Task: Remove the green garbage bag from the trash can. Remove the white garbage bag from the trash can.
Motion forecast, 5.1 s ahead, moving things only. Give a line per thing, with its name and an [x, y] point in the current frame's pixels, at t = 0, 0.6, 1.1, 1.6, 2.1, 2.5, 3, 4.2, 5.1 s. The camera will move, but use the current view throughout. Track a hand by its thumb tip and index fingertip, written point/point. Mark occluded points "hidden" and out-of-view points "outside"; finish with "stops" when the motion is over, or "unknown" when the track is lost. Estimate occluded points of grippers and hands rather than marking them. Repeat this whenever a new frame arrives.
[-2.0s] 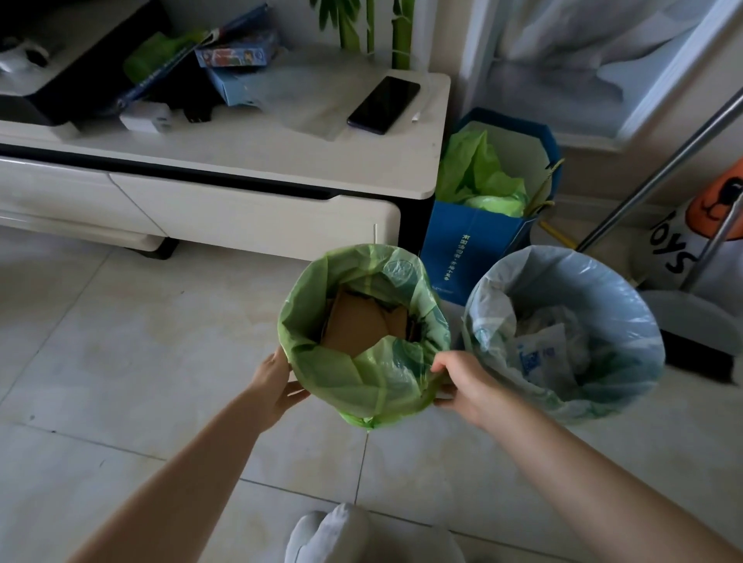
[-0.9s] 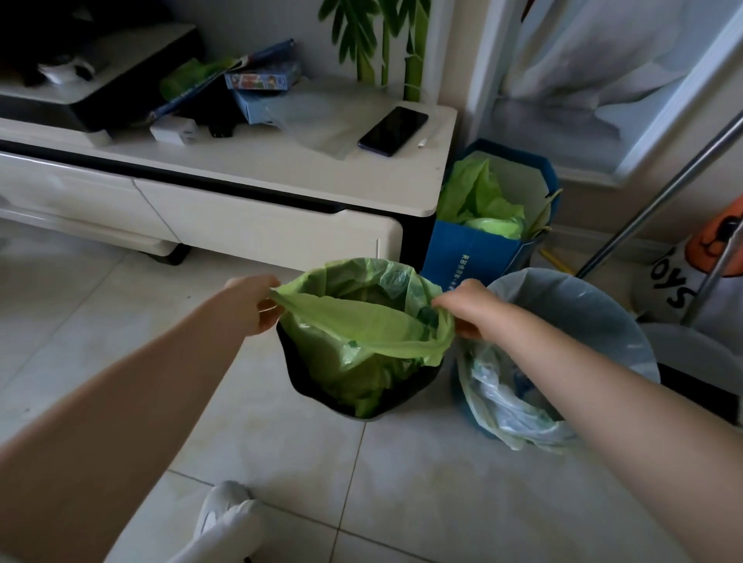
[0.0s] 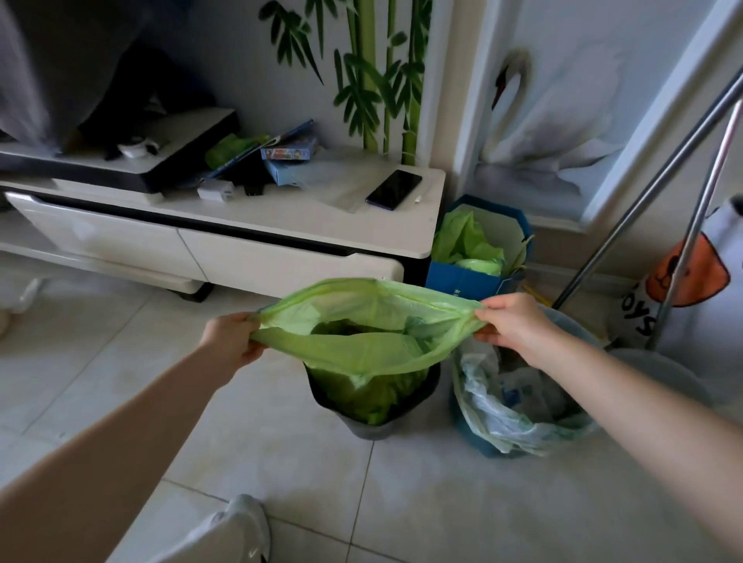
green garbage bag: [367, 346] [372, 299] [371, 267] [386, 420] [383, 546] [370, 507] [340, 507] [353, 497] [353, 497]
white garbage bag with green print: [520, 392] [520, 392] [520, 392] [520, 392] [520, 392] [520, 392] [520, 392] [520, 392] [536, 377]
left hand: [258, 327]/[263, 316] [272, 241]/[277, 238] [201, 144]/[202, 152] [42, 182]/[55, 188] [219, 450]/[213, 458] [252, 434]/[249, 432] [208, 427]/[208, 430] [402, 410]/[410, 422] [484, 391]/[480, 393]
right hand: [475, 314]/[472, 310] [479, 215]/[476, 207] [551, 105]/[542, 97] outside [624, 476]/[597, 476] [506, 448]/[508, 456] [482, 472]/[486, 477] [606, 448]/[605, 456] [594, 411]/[585, 416]

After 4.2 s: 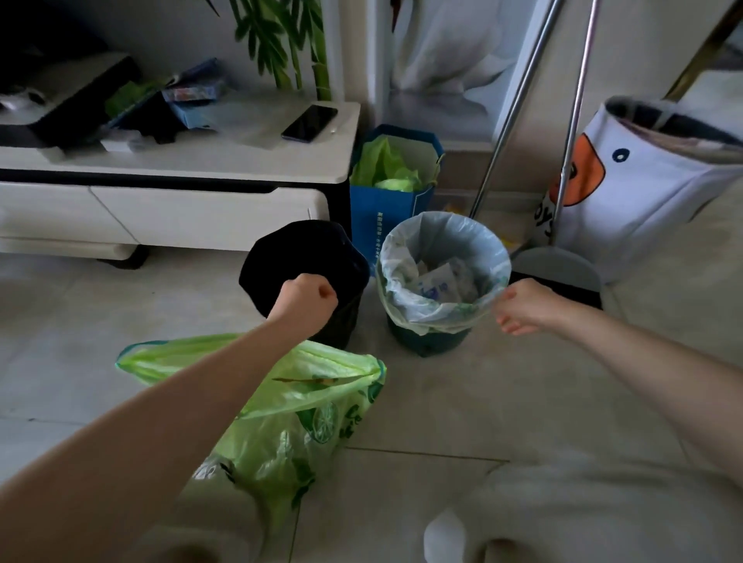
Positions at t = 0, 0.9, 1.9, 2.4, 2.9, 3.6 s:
white garbage bag with green print: [443, 272] [449, 270] [453, 257] [451, 253] [448, 235] [479, 140]
left hand: [326, 297]/[334, 306] [406, 286]/[405, 290] [393, 222]/[398, 221] [355, 235]/[356, 247] [374, 174]/[375, 182] outside
right hand: [494, 305]/[495, 311] [498, 291]/[492, 296] [516, 228]/[509, 220] [540, 249]/[544, 247] [527, 209]/[530, 204] [659, 18]/[660, 6]

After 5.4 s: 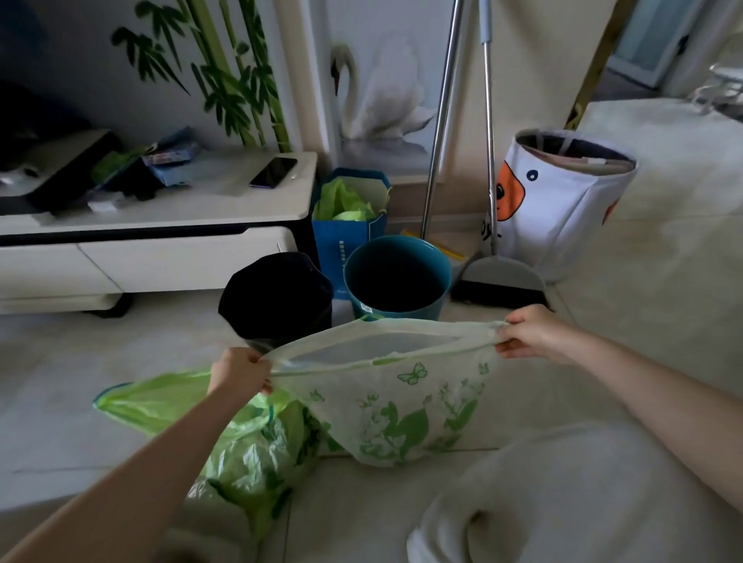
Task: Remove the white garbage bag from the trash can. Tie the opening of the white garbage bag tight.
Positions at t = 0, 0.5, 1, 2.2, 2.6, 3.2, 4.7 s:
white garbage bag with green print: [389, 392] [389, 393] [380, 394] [379, 395] [381, 394] [387, 431] [386, 456]
left hand: [263, 362]/[270, 372] [321, 351]/[320, 338] [365, 316]/[364, 312] [353, 312]/[353, 310] [369, 279]/[368, 277] [378, 237]/[374, 238] [379, 352]/[365, 373]
right hand: [497, 339]/[497, 333] [491, 335]/[503, 320] [387, 391]/[387, 375] [396, 356]/[397, 347] [427, 296]/[419, 293] [419, 243]/[419, 239] [370, 254]/[375, 258]

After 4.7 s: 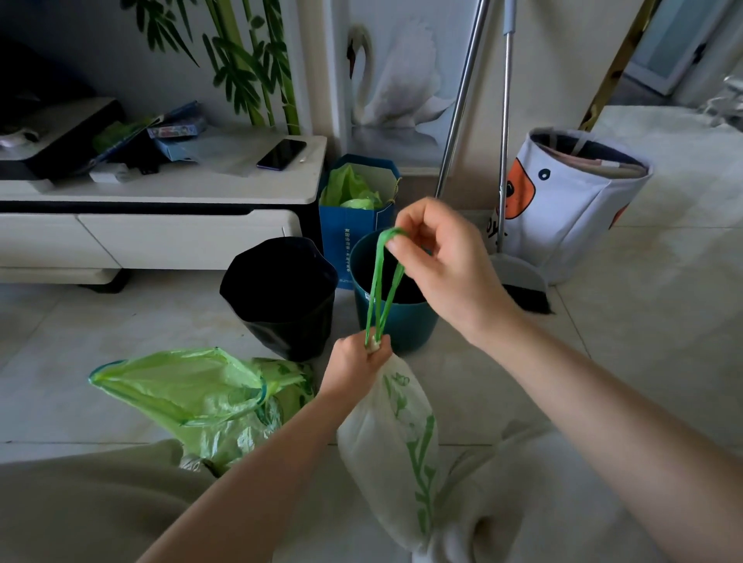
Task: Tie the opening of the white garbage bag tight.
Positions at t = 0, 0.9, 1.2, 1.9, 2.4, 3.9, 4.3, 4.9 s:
white garbage bag with green print: [391, 443] [371, 430] [374, 428] [372, 432] [390, 451] [384, 447] [381, 458] [380, 462]
left hand: [386, 340]/[371, 361] [383, 343]/[383, 326] [377, 334]/[385, 331] [373, 333]/[378, 339] [400, 380]/[413, 372] [378, 357]/[387, 362] [375, 370]/[382, 370] [358, 374]/[363, 365]
right hand: [391, 237]/[396, 242] [397, 236]/[400, 237] [383, 252]/[380, 250] [438, 250]/[432, 244] [402, 249]/[394, 247] [425, 351]/[422, 365] [379, 378]/[371, 369] [370, 376]/[369, 381]

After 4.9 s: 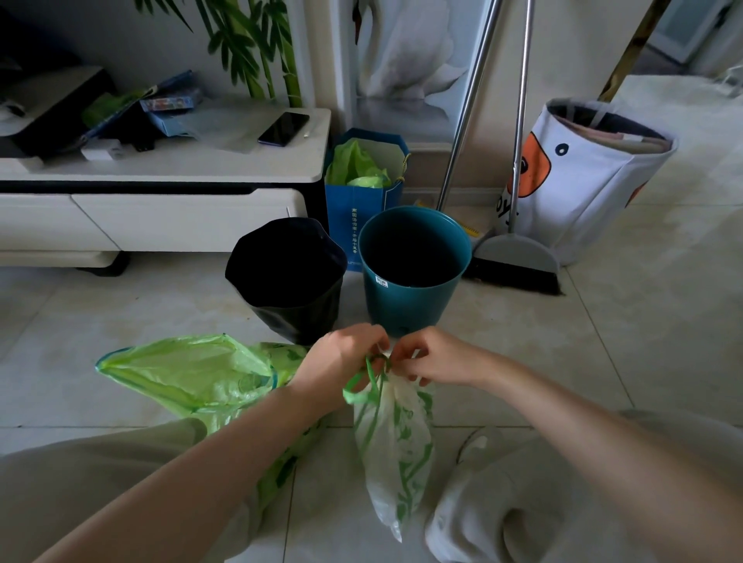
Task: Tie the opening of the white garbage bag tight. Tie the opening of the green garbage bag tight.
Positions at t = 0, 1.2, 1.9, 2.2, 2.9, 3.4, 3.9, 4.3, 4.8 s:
green garbage bag: [223, 389] [223, 389] [223, 389] [223, 389] [223, 389] [189, 404] [198, 394] [199, 401] [197, 423]
white garbage bag with green print: [395, 447] [393, 436] stops
left hand: [375, 362]/[382, 353] [387, 359]/[381, 358] [340, 371]/[333, 374] [329, 386]/[322, 390] [233, 381]/[236, 380] [124, 370]/[107, 376] [133, 364]/[118, 360] [133, 359]/[132, 366] [138, 330]/[140, 335]
right hand: [389, 365]/[388, 370] [417, 300]/[432, 320] [465, 309]/[476, 322] [487, 314]/[492, 323] [379, 293]/[383, 287] [242, 365]/[277, 361] [299, 355]/[306, 357] [317, 323]/[309, 325] [309, 299]/[307, 303]

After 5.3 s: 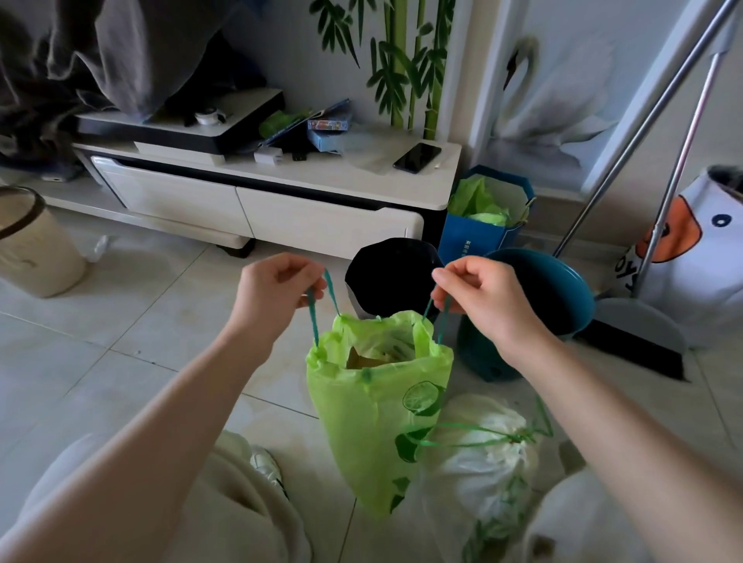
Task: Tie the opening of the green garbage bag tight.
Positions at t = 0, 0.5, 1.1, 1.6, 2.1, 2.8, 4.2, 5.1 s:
green garbage bag: [378, 409] [381, 439] [405, 439] [423, 419] [423, 418] [395, 448] [395, 449] [390, 458]
left hand: [317, 269]/[321, 273] [390, 303]/[396, 298] [423, 401]/[398, 320] [450, 375]/[422, 324] [425, 350]/[412, 365] [386, 384]/[396, 359] [400, 393]/[411, 392] [398, 370]/[402, 382]
right hand: [439, 274]/[436, 285] [393, 299]/[399, 299] [408, 312]/[396, 306] [439, 284]/[434, 277] [450, 265]/[448, 256] [425, 294]/[416, 283] [452, 275]/[449, 271] [424, 380]/[428, 400]

